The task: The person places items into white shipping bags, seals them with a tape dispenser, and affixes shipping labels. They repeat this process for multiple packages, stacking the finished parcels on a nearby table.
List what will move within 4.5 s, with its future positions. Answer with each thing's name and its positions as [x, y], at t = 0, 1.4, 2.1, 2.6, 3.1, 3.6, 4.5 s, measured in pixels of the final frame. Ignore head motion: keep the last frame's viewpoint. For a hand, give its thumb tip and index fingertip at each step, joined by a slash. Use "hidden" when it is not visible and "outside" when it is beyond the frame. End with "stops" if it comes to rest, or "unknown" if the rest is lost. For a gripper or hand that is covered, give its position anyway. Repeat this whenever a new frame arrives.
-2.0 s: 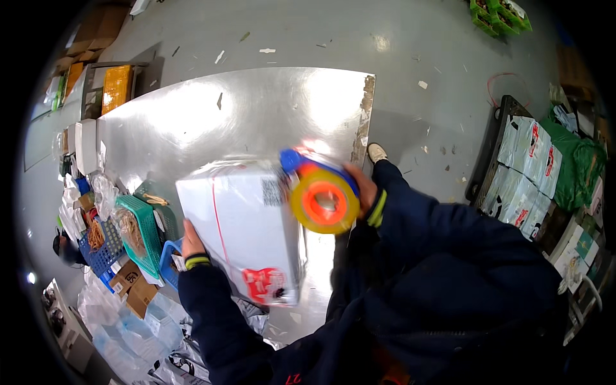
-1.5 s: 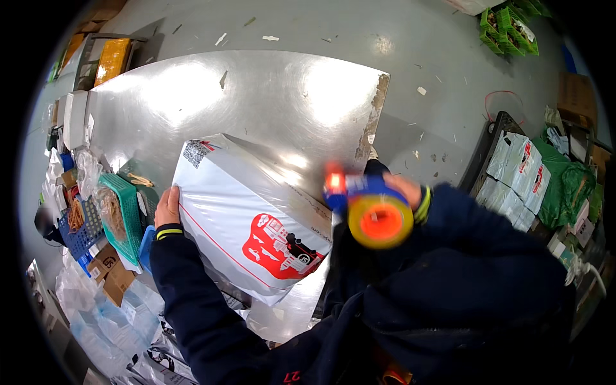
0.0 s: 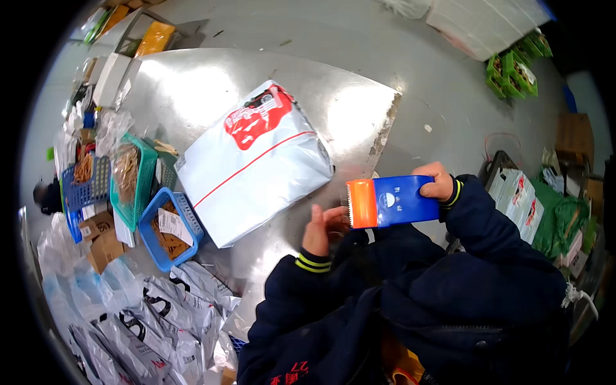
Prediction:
blue and orange tape dispenser: [393, 202] [320, 78] [261, 84] [315, 243] [320, 83] [274, 94] [336, 149]
white parcel with red print: [254, 164] [227, 149] [229, 161] [233, 166] [236, 138] [232, 159] [224, 160]
left hand: [310, 203]/[346, 212] [146, 182]/[142, 173] [177, 169]/[164, 166] [182, 107]/[167, 109] [170, 147]/[149, 140] [181, 159]/[161, 149] [160, 157]/[154, 154]
right hand: [419, 191]/[411, 190] [327, 52]/[310, 64] [276, 53]/[261, 64] [342, 221]/[327, 225] [336, 60]/[323, 72] [288, 72]/[277, 86] [350, 120]/[330, 129]

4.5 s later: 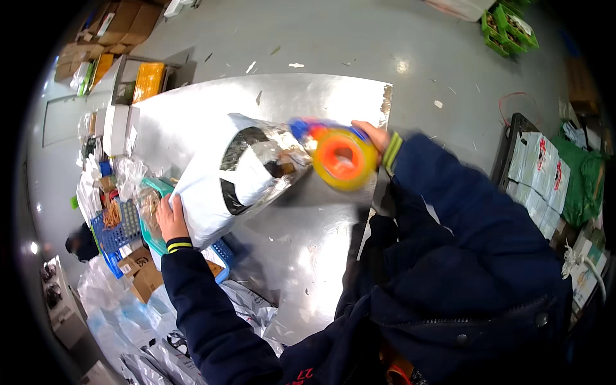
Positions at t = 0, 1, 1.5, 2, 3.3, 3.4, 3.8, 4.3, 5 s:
blue and orange tape dispenser: [337, 154] [315, 290] [363, 219] [194, 212] [228, 83] [232, 85] [302, 200] [300, 175] [296, 235]
white parcel with red print: [239, 181] [234, 164] [237, 169] [237, 169] [214, 173] [222, 171] [215, 181] [205, 158] [195, 174]
left hand: [176, 197]/[170, 194] [269, 241]/[232, 213] [295, 227]/[316, 223] [184, 216]/[197, 227] [134, 163]/[136, 159] [142, 136]/[143, 134] [144, 165]/[138, 153] [148, 178]/[145, 177] [234, 211]/[187, 173]
right hand: [344, 122]/[327, 135] [303, 275]/[315, 263] [395, 195]/[388, 194] [311, 151]/[307, 138] [259, 74]/[252, 84] [265, 76]/[257, 88] [331, 169]/[314, 179] [325, 137]/[307, 145] [310, 197]/[309, 210]

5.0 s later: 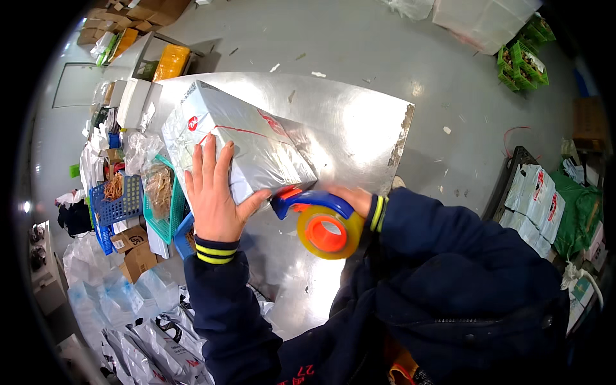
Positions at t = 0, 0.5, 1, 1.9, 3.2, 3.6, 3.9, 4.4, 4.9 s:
blue and orange tape dispenser: [322, 221] [335, 128] [327, 130] stops
white parcel with red print: [239, 146] [233, 190] [280, 197] [291, 247] [262, 243] stops
printed shipping label: [207, 237] [207, 237] [207, 237] [211, 227] [297, 255] [270, 265] [240, 249] [291, 241] [305, 226]
white label backing paper: hidden hidden hidden hidden [300, 256] [286, 239] [242, 133] [273, 150] [319, 279]
left hand: [268, 190]/[227, 146] [209, 232]/[204, 227] [299, 260]/[303, 246] [302, 255]/[285, 259] [295, 258]/[287, 251] [264, 287]/[264, 280] [266, 285]/[258, 279] [328, 203]/[285, 200] [325, 281]/[299, 285]
right hand: [331, 193]/[327, 206] [348, 141]/[361, 129] [265, 147]/[264, 136] [218, 222]/[206, 211] [298, 249]/[290, 251] [298, 213]/[291, 218] [275, 111]/[263, 119] [276, 133]/[267, 138] [318, 271]/[313, 275]

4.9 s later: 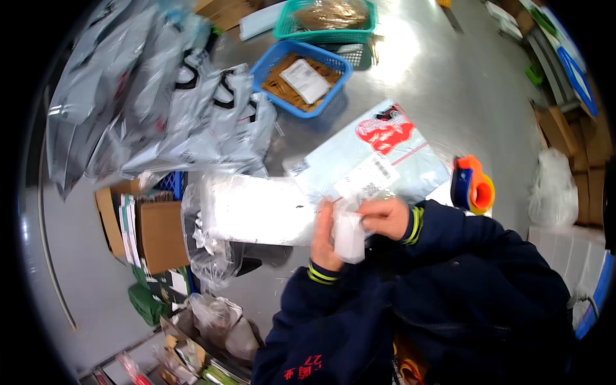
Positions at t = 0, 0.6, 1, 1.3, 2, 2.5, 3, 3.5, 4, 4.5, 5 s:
white parcel with red print: [373, 162] [373, 162] [379, 211] [362, 230] [346, 310] [401, 374] outside hidden hidden hidden hidden
white shipping bag with black SF letters: [91, 87] [91, 87] [91, 87] [91, 87] [91, 87] [91, 87] [91, 87] [91, 87] [91, 87] [81, 105] [61, 100]
printed shipping label: [367, 179] [367, 179] [407, 204] [387, 211] [349, 274] [409, 358] [378, 372] hidden hidden hidden hidden
white label backing paper: [348, 233] [200, 267] hidden hidden hidden hidden hidden hidden hidden hidden hidden
left hand: [344, 238]/[325, 214] [206, 273]/[203, 283] [272, 275]/[268, 267] [346, 263]/[328, 247] [383, 322]/[370, 322] [435, 365]/[435, 362] [410, 357]/[417, 360] [365, 316]/[361, 312] [206, 270]/[198, 263] [62, 175]/[70, 162] unknown
right hand: [363, 230]/[353, 226] [396, 189]/[392, 183] [446, 170]/[457, 159] [423, 164]/[428, 163] [319, 252]/[308, 242] [376, 374]/[364, 365] [393, 358]/[390, 358] [346, 305]/[339, 299] [295, 214]/[283, 199] [117, 31]/[133, 41] [213, 63]/[203, 57]

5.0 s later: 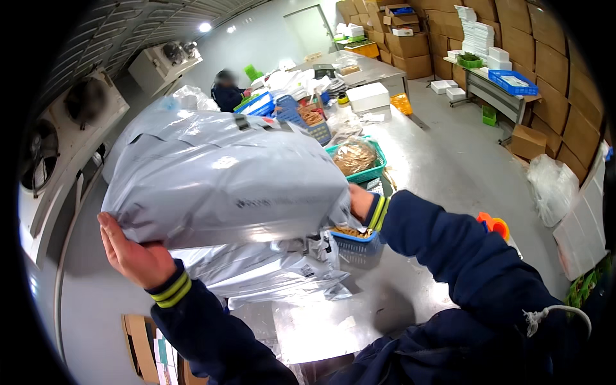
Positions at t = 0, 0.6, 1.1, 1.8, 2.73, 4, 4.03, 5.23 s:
blue and orange tape dispenser: [494, 226] [494, 226] [494, 226] [494, 226] [494, 226] [494, 226] [494, 226] [446, 215]
white shipping bag with black SF letters: [226, 181] [494, 203] [480, 222] [455, 233] [458, 223] [464, 227] [463, 229] [433, 240]
left hand: [103, 222]/[113, 205] [420, 250]/[418, 253] [347, 255]/[350, 258] [371, 212]/[365, 204] [433, 252]/[433, 231] [422, 249]/[429, 238] [421, 250]/[429, 239] [402, 190]/[425, 210]
right hand: [332, 195]/[321, 191] [481, 210]/[475, 205] [499, 225]/[500, 224] [491, 227]/[482, 213] [465, 245]/[457, 242] [480, 238]/[479, 228] [484, 234]/[485, 224] [467, 236]/[467, 232]

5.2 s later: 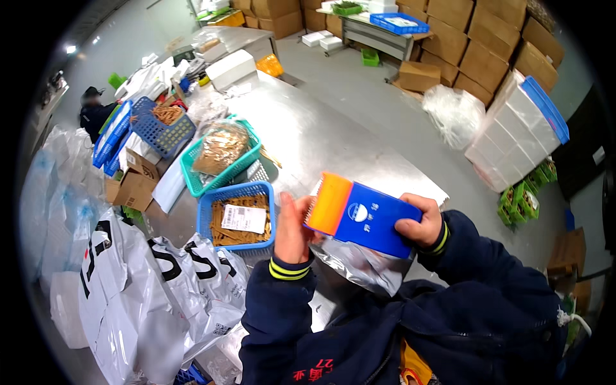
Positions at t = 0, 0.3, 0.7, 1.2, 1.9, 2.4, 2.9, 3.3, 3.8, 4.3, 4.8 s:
blue and orange tape dispenser: [361, 216] [356, 210] [355, 205] [374, 213] [423, 280] [405, 175] [358, 168] [419, 259] [397, 224] [406, 249] [377, 177]
white shipping bag with black SF letters: [358, 265] [358, 265] [351, 254] [344, 243] [363, 232] [368, 189] [368, 191] [381, 184] [340, 209] [351, 201] [350, 205]
left hand: [287, 192]/[327, 205] [302, 179]/[313, 189] [298, 217]/[300, 216] [387, 286]/[388, 268] [307, 213]/[298, 195] [317, 176]/[301, 182] [410, 224]/[415, 219] [413, 231]/[412, 224] [298, 167]/[277, 167] [316, 164]/[301, 167] [315, 153]/[300, 156]
right hand: [395, 227]/[393, 218] [387, 222]/[383, 213] [363, 190]/[362, 196] [388, 208]/[388, 211] [447, 285]/[440, 274] [424, 156]/[413, 162] [369, 148]/[364, 156] [433, 236]/[420, 238] [421, 208]/[408, 208] [425, 223]/[411, 225] [397, 164]/[387, 171]

